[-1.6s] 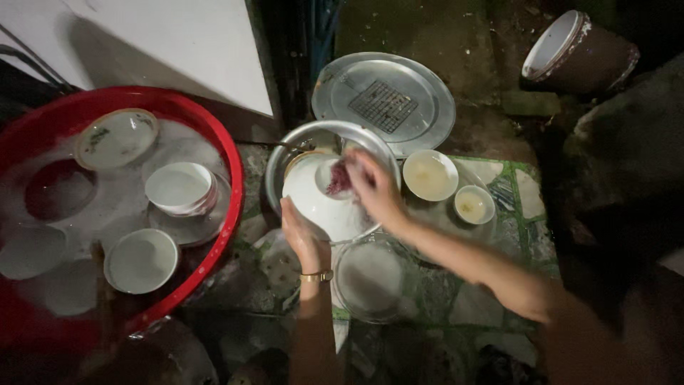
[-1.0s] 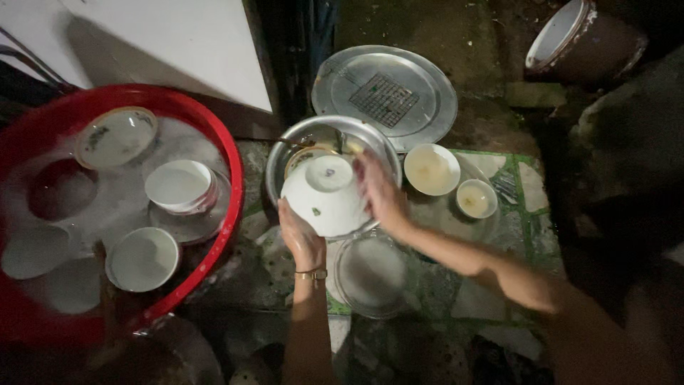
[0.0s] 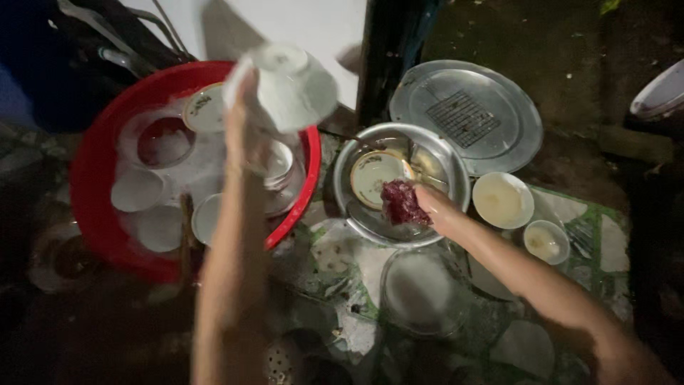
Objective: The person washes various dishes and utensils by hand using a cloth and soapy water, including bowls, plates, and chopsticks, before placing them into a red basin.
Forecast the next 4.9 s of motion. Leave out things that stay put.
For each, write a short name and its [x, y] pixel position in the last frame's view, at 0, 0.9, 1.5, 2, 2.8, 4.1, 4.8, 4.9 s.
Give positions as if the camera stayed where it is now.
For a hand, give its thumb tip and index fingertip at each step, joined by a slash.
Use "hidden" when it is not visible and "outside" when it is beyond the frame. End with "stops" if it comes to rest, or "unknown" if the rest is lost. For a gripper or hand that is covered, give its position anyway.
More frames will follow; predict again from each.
dark red dishcloth: [402, 202] [394, 227] [445, 197] [445, 247] [419, 290] [422, 169] [365, 199] [389, 214]
floral bowl with orange rim: [283, 89] [214, 88] [231, 97] stops
floral bowl with orange rim: [379, 178] [379, 178] [379, 178] [396, 172] [412, 163] [404, 175] [412, 173] [402, 170]
left hand: [248, 76]/[251, 66] [237, 116]/[237, 115] [367, 158]/[364, 155] [381, 189]/[381, 186] [374, 181]/[366, 168] [362, 194]/[356, 183] [351, 192]/[357, 177] [339, 188]/[360, 176]
right hand: [409, 187]/[393, 188] [397, 206]/[385, 219] [443, 176]/[429, 189] [441, 229]/[435, 245] [410, 293]/[409, 283] [414, 198]/[413, 190] [373, 202]/[365, 196] [390, 212]/[380, 207]

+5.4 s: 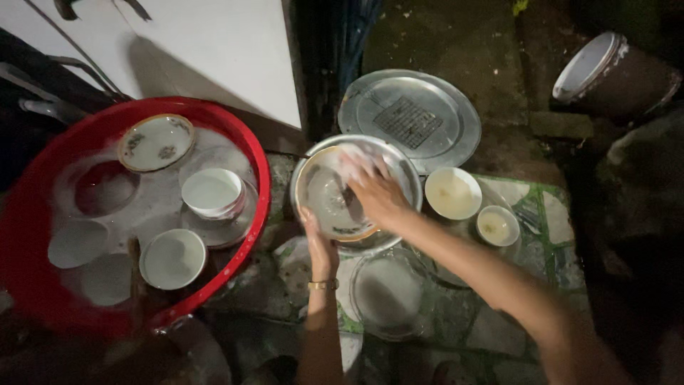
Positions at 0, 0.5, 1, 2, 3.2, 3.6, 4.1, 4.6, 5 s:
dark red dishcloth: [355, 168] [360, 195] [361, 223] [352, 234] [375, 215] [380, 199] [377, 261] [413, 155] [346, 177]
floral bowl with orange rim: [340, 194] [339, 191] [345, 187] [353, 189] [359, 196] [360, 207] [371, 222] [369, 210] [355, 215]
left hand: [304, 213]/[304, 199] [306, 214]/[314, 200] [318, 208]/[327, 197] [331, 212]/[334, 212] [320, 215]/[329, 203] [319, 218]/[328, 202] [315, 211]/[339, 201] [320, 205]/[336, 195] [319, 206]/[330, 205]
right hand: [360, 204]/[341, 187] [345, 217]/[338, 190] [368, 235]/[359, 227] [367, 242]/[349, 232] [379, 231]/[359, 199] [378, 223]/[368, 222] [376, 257]/[372, 253] [389, 168]/[397, 157] [342, 193]/[335, 172]

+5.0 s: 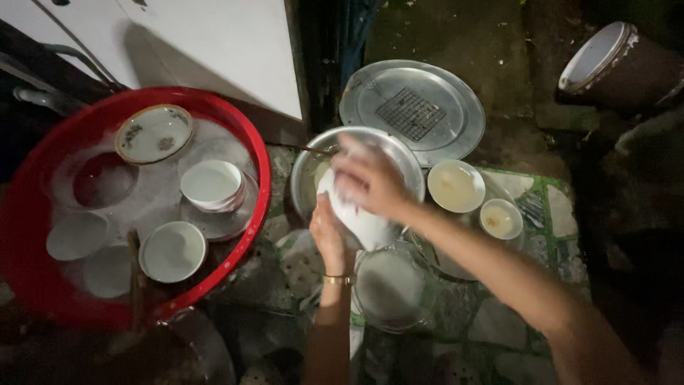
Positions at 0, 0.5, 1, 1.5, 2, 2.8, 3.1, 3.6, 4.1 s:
dark red dishcloth: [348, 171] [339, 186] [340, 200] [330, 193] [325, 203] [336, 201] [344, 224] [360, 234] [390, 229]
floral bowl with orange rim: [358, 209] [352, 209] [347, 207] [350, 217] [307, 196] [159, 136] [76, 125] [142, 131] [168, 135]
left hand: [322, 200]/[333, 200] [311, 199]/[331, 196] [305, 200]/[322, 207] [306, 204]/[320, 194] [287, 206]/[298, 196] [152, 130]/[161, 112] [128, 107]/[114, 108] [177, 146]/[181, 147] [239, 146]/[238, 140]
right hand: [344, 187]/[338, 165] [332, 179]/[330, 176] [334, 194]/[325, 177] [328, 185]/[329, 186] [320, 216]/[316, 197] [332, 185]/[327, 186] [336, 212]/[332, 209] [349, 223]/[350, 223] [381, 219]/[377, 219]

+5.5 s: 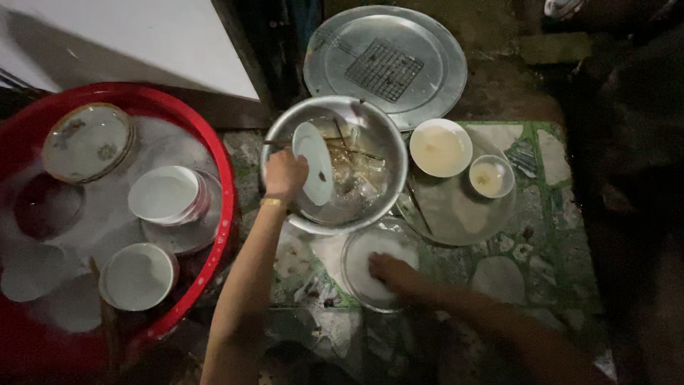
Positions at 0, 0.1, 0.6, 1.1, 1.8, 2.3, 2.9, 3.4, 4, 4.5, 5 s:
dark red dishcloth: [377, 266] [383, 263] [318, 212] [307, 167] [337, 195] [316, 217] [364, 169] [339, 192] [298, 203] [297, 208] [326, 191]
plain white plate: [313, 164] [315, 156] [345, 184] [357, 191] [322, 179] [324, 182] [321, 193] [328, 187] [333, 192] [314, 183] [302, 188]
left hand: [300, 158]/[292, 159] [298, 151]/[287, 153] [293, 196]/[313, 207] [299, 205]/[311, 190] [291, 196]/[298, 185] [279, 195]/[300, 190] [274, 190]/[311, 177] [285, 197]/[297, 188] [287, 199]/[292, 190] [277, 197]/[288, 191] [274, 203]/[281, 193]
right hand: [380, 278]/[370, 265] [382, 271]/[371, 259] [322, 214]/[310, 200] [312, 189]/[302, 156] [332, 200]/[332, 174] [329, 227]/[320, 203] [346, 192]/[345, 182] [327, 210]/[327, 194] [300, 207]/[291, 191] [306, 212]/[299, 199] [315, 191]/[312, 182]

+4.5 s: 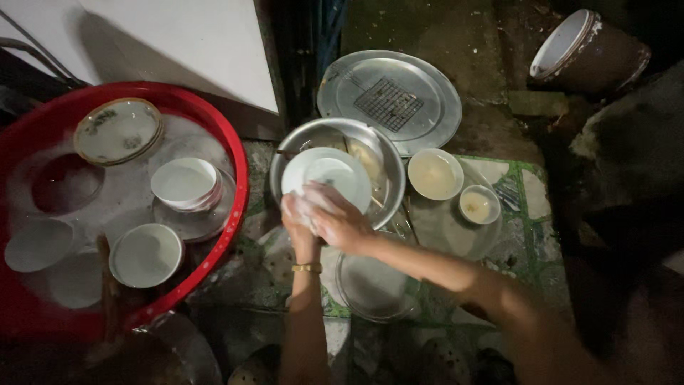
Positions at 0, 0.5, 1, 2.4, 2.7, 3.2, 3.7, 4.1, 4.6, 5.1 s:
dark red dishcloth: [309, 205] [337, 193] [365, 173] [349, 154] [329, 185] [310, 228] [312, 236] [298, 245] [299, 240] [304, 224]
plain white plate: [327, 184] [317, 188] [321, 191] [285, 163] [141, 110] [18, 208] [39, 197] [45, 204] [32, 203] [34, 201]
left hand: [289, 198]/[298, 195] [285, 203]/[292, 196] [278, 200]/[287, 191] [254, 184]/[249, 169] [94, 112]/[96, 100] outside [13, 215]/outside [24, 229]/[2, 237] [47, 223]/outside [147, 183]/[138, 165]
right hand: [317, 210]/[312, 197] [327, 192]/[325, 184] [344, 161]/[350, 167] [348, 146]/[341, 145] [321, 172]/[314, 170] [298, 218]/[296, 215] [308, 225]/[302, 228] [291, 232]/[287, 235] [294, 226]/[289, 223] [293, 211]/[288, 208]

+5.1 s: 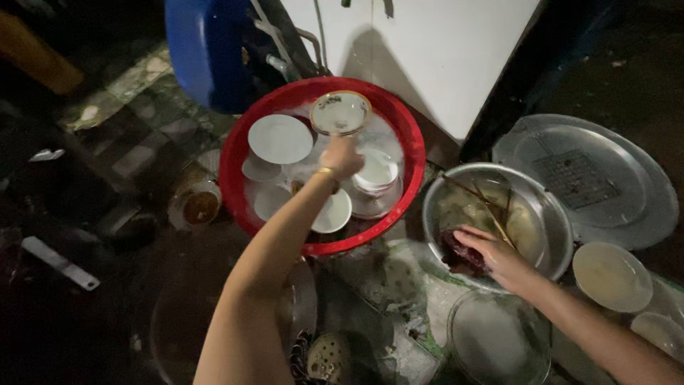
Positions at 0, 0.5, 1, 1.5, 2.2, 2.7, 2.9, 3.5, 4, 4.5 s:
dark red dishcloth: [463, 249] [483, 225] [575, 266] [591, 285] [523, 202] [548, 203] [507, 247] [555, 227] [519, 248] [554, 220]
clear glass plate: [474, 236] [474, 236] [474, 236] [478, 241] [545, 249] [526, 234] [523, 230] [505, 222] [515, 243] [496, 218]
left hand: [357, 157]/[357, 142] [446, 215]/[443, 212] [446, 240]/[440, 233] [479, 250]/[476, 242] [488, 236]/[504, 231] [485, 235]/[489, 230] [478, 229]/[494, 225] [492, 247]/[484, 238] [504, 251]/[503, 249] [452, 225]/[447, 218]
right hand: [462, 232]/[452, 228] [485, 207]/[475, 213] [578, 245]/[559, 251] [594, 268]/[576, 267] [518, 223]/[512, 211] [522, 223]/[519, 198] [503, 251]/[501, 227] [539, 227]/[551, 217] [517, 256]/[511, 237] [532, 217]/[535, 213]

